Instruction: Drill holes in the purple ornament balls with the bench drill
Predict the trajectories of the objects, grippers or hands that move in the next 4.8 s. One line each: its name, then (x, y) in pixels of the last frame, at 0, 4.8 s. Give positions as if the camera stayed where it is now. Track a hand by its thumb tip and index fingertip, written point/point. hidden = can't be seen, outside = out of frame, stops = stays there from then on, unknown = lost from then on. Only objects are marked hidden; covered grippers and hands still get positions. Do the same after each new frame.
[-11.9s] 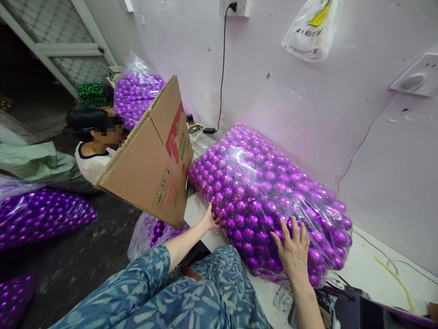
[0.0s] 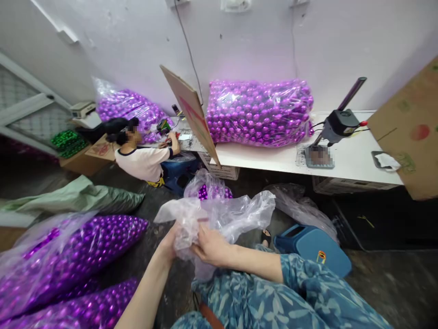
empty clear plastic bag: (212, 222) (235, 192)
right hand: (190, 242)/(191, 227) (272, 147)/(276, 147)

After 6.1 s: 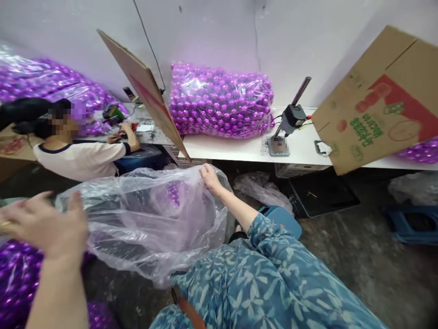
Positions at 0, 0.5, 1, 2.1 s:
empty clear plastic bag: (147, 219) (196, 193) (198, 199) (190, 212)
left hand: (116, 190)/(91, 170) (187, 154)/(184, 164) (144, 170)/(138, 185) unknown
right hand: (193, 166)/(194, 168) (208, 171)/(210, 164) (242, 185)/(243, 179) (240, 185)/(242, 183)

